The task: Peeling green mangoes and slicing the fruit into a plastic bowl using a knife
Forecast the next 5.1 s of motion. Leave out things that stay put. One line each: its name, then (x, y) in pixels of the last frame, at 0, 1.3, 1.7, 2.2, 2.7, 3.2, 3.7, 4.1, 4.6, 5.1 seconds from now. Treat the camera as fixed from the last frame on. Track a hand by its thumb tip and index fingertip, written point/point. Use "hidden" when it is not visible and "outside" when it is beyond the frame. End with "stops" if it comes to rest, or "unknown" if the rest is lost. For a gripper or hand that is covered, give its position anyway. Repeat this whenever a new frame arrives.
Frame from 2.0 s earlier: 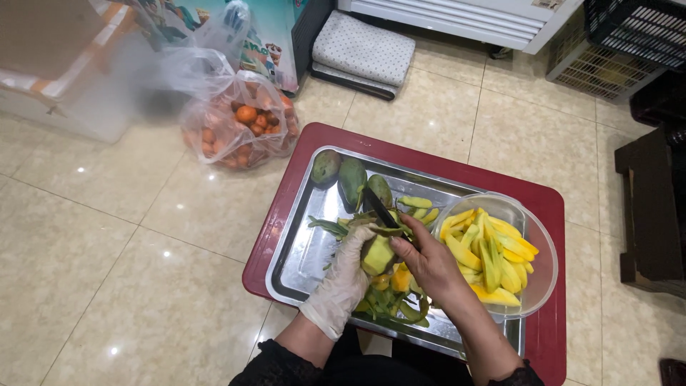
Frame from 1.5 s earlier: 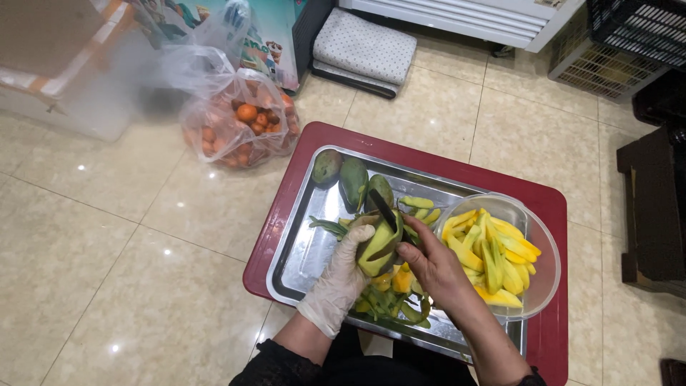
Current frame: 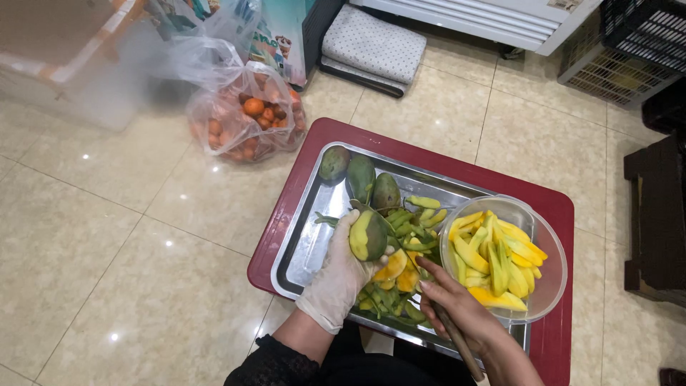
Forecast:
partly peeled green mango: (368, 236) (370, 235) (381, 248) (378, 244) (375, 250) (374, 250) (382, 256) (380, 263) (363, 247) (363, 243)
black-bladed knife: (431, 292) (421, 282) (422, 258) (420, 268) (410, 253) (410, 257) (415, 256) (421, 262) (423, 256) (410, 303)
left hand: (357, 211)/(376, 223) (361, 212)/(367, 217) (371, 219)/(380, 230) (369, 219)/(378, 216) (375, 225)/(374, 226) (365, 233)/(375, 220) (374, 241)/(380, 230) (372, 241)/(386, 236) (354, 219)/(361, 224) (349, 218)/(365, 225)
right hand: (421, 282)/(416, 257) (405, 285)/(411, 247) (412, 261)/(414, 232) (406, 272)/(414, 240) (394, 251)/(398, 224) (400, 251)/(396, 225) (409, 242)/(404, 220) (413, 235)/(409, 221) (414, 253)/(424, 226) (395, 311)/(401, 261)

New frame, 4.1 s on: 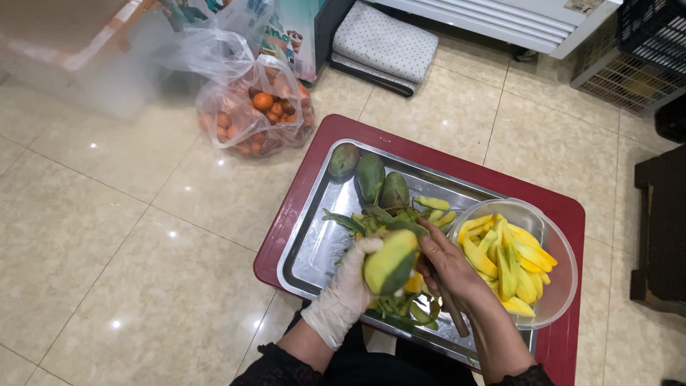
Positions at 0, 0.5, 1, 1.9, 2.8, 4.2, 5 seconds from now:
partly peeled green mango: (390, 262) (372, 245) (373, 241) (376, 249) (384, 252) stops
black-bladed knife: (431, 263) (433, 256) (419, 303) (415, 284) (410, 265) stops
left hand: (384, 239)/(397, 235) (365, 216)/(372, 222) (360, 215)/(375, 223) (365, 223)/(380, 230) (373, 227)/(377, 218) (373, 237)/(373, 224) (371, 241)/(380, 227)
right hand: (424, 235)/(420, 221) (424, 253)/(435, 226) (403, 310)/(410, 261) (399, 291)/(407, 249) (396, 265)/(402, 236) (399, 267)/(405, 235) (406, 256)/(407, 230)

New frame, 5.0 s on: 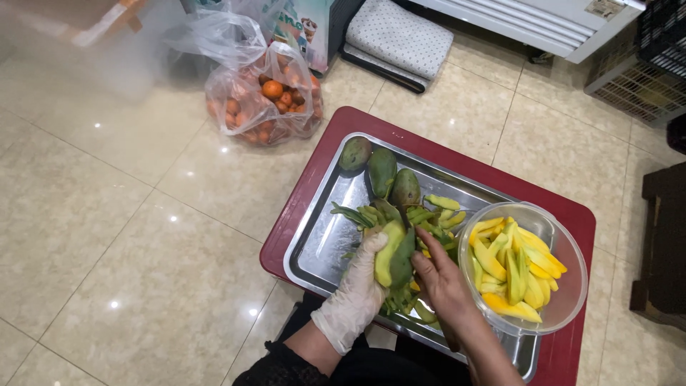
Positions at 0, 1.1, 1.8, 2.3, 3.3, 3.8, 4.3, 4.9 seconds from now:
partly peeled green mango: (393, 253) (372, 241) (379, 241) (385, 240) (388, 241) (382, 241) (392, 241) (379, 234)
black-bladed knife: (421, 261) (424, 290) (431, 301) (422, 276) (420, 257) (422, 262) (439, 267) (431, 299)
left hand: (383, 237)/(391, 224) (358, 218)/(384, 222) (362, 214)/(380, 223) (368, 216)/(383, 221) (374, 215)/(391, 210) (369, 212)/(393, 217) (375, 215)/(410, 227) (359, 214)/(380, 221)
right hand: (417, 254)/(418, 227) (411, 289)/(422, 253) (415, 308)/(426, 260) (407, 279)/(416, 242) (409, 258)/(415, 224) (415, 264)/(422, 229) (437, 252)/(431, 235) (424, 310)/(428, 265)

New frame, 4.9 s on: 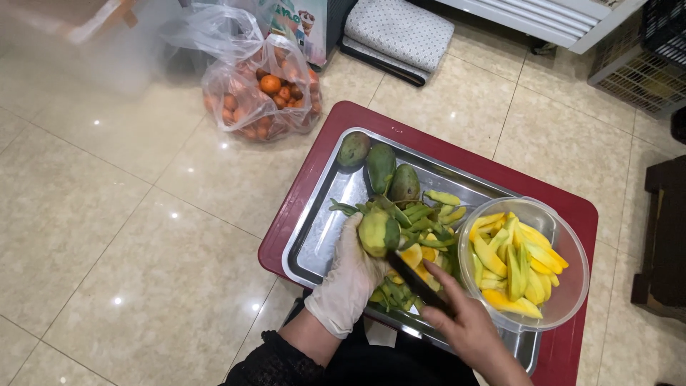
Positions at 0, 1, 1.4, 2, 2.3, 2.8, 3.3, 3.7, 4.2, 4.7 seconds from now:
partly peeled green mango: (378, 232) (394, 238) (398, 230) (392, 226) (385, 218) (390, 220) (392, 225) (399, 235) (407, 245) (385, 221)
black-bladed knife: (431, 298) (429, 274) (428, 255) (420, 261) (430, 273) (435, 265) (437, 258) (440, 250) (449, 224) (432, 274)
left hand: (358, 212)/(380, 219) (380, 214)/(396, 219) (389, 204)/(401, 207) (380, 197)/(392, 199) (374, 191)/(384, 199) (380, 193)/(393, 196) (384, 194)/(406, 203) (392, 202)/(400, 215) (405, 212)/(416, 229) (373, 197)/(412, 208)
right hand: (424, 309)/(429, 263) (413, 279)/(428, 237) (414, 262)/(421, 223) (406, 268)/(418, 223) (418, 279)/(433, 235) (423, 268)/(433, 227) (427, 262)/(438, 222) (430, 255)/(440, 216) (439, 226)/(444, 201) (419, 280)/(433, 243)

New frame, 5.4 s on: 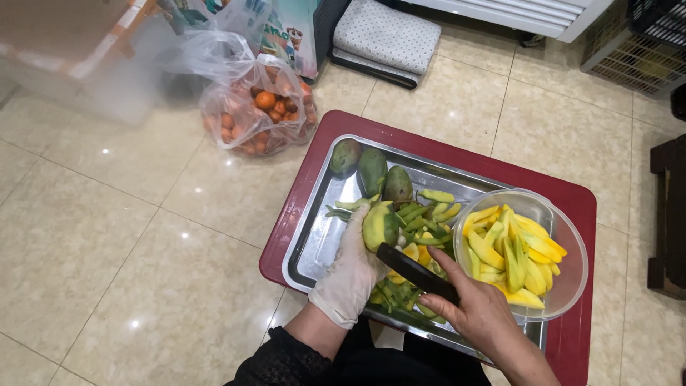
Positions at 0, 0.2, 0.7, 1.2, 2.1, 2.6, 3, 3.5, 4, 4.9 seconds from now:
partly peeled green mango: (381, 227) (382, 228) (391, 233) (400, 237) (387, 233) (391, 238) (395, 245) (392, 247) (392, 249) (392, 253)
black-bladed knife: (435, 285) (433, 286) (432, 279) (420, 262) (429, 267) (432, 258) (428, 249) (426, 247) (427, 244) (427, 241)
left hand: (366, 200)/(389, 214) (371, 199)/(397, 214) (380, 209)/(395, 216) (385, 217)/(401, 217) (379, 211)/(389, 210) (384, 211)/(395, 214) (389, 219)/(401, 224) (386, 221)/(402, 226) (391, 218)/(402, 231) (387, 223)/(406, 238)
right hand: (422, 298)/(433, 248) (422, 299)/(433, 249) (415, 293)/(430, 241) (402, 267)/(419, 229) (419, 273)/(425, 232) (422, 266)/(429, 220) (418, 256)/(424, 213) (415, 255)/(419, 213) (412, 251)/(418, 215) (420, 245)/(418, 221)

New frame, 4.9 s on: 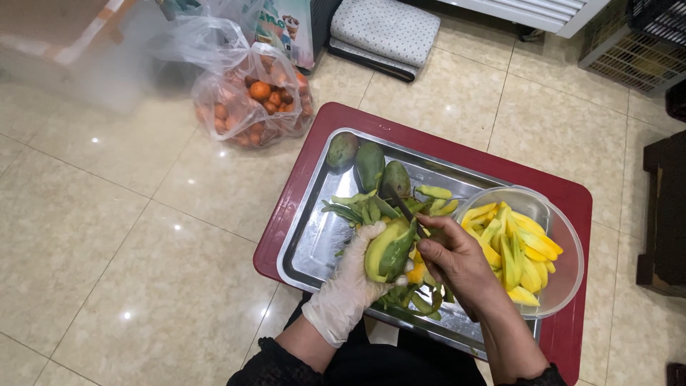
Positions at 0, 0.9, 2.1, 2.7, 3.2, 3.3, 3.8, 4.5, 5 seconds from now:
partly peeled green mango: (389, 250) (382, 247) (382, 238) (379, 237) (385, 238) (383, 238) (384, 240) stops
black-bladed knife: (426, 238) (428, 254) (414, 274) (413, 276) (410, 261) (406, 260) (416, 262) (426, 261) (430, 255)
left hand: (385, 219)/(404, 235) (378, 222)/(404, 237) (374, 216)/(387, 218) (372, 214)/(389, 211) (369, 218)/(386, 210) (370, 216)/(384, 210) (378, 217)/(386, 210) (376, 220)/(394, 219) (378, 217)/(402, 227)
right hand: (418, 242)/(417, 218) (435, 225)/(418, 249) (400, 285)/(409, 239) (398, 285)/(399, 238) (389, 263)/(405, 232) (389, 265)/(402, 229) (404, 266)/(414, 225) (416, 271)/(425, 227) (421, 264)/(431, 221)

